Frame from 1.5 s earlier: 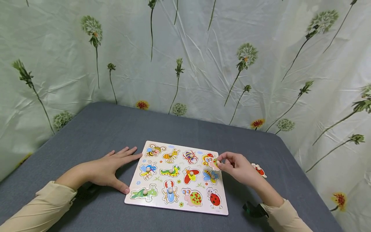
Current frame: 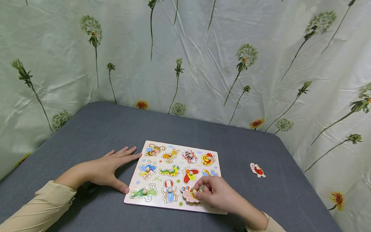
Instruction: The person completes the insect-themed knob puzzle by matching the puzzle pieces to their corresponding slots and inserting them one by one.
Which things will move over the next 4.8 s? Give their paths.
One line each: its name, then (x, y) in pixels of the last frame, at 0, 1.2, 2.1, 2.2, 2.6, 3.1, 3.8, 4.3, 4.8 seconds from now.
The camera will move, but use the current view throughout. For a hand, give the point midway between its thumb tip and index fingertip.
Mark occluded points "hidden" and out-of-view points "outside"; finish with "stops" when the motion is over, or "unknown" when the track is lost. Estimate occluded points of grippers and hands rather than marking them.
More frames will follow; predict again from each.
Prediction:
right hand: (192, 196) (191, 200) (192, 201) (192, 201) (193, 200) (198, 196) (207, 191) (221, 184) (242, 171)

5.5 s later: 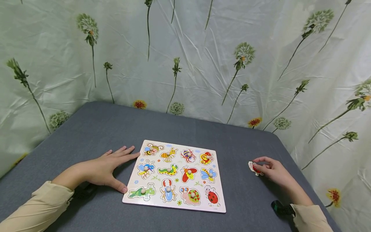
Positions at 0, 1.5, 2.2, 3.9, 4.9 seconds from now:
red ladybug puzzle piece: (256, 168) (255, 168) (255, 168) (235, 173) (222, 185)
right hand: (252, 165) (254, 168) (253, 168) (234, 173) (222, 184)

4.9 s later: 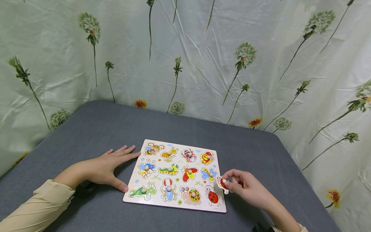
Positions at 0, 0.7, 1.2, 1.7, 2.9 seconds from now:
red ladybug puzzle piece: (223, 184) (218, 189) (215, 193) (214, 195) (213, 197)
right hand: (222, 184) (217, 189) (214, 193) (212, 195) (211, 197)

